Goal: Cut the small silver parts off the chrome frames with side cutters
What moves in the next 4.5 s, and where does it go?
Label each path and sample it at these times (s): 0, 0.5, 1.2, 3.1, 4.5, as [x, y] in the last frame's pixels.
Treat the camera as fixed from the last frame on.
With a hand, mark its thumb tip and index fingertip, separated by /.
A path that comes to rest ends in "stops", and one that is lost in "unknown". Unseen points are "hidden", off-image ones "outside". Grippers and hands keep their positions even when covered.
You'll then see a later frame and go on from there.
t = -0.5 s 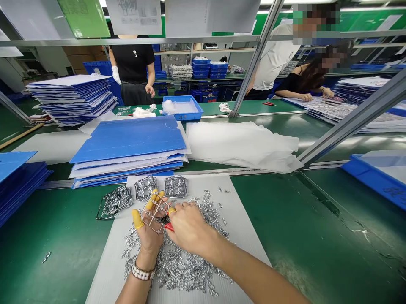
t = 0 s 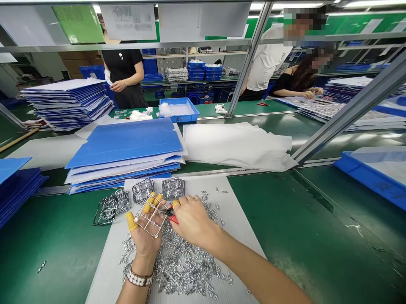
red-handled side cutters: [171, 215] [170, 214] [169, 215] [261, 245] [172, 217]
chrome frame: [151, 219] [153, 219] [152, 218] [245, 257] hidden
right hand: [172, 219]/[177, 211] [171, 217]/[177, 211] [171, 218]/[177, 211] [265, 251]/[261, 243] [171, 220]/[177, 214]

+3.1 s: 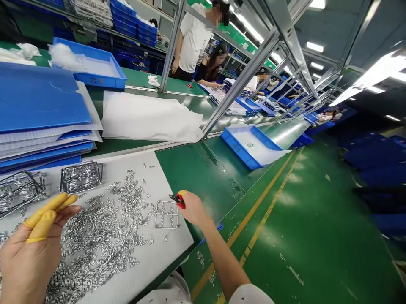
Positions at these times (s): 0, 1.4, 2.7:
red-handled side cutters: [178, 200] [72, 215] [80, 204]
right hand: [180, 204]/[178, 199] [69, 220]/[83, 208] [80, 208]/[93, 198]

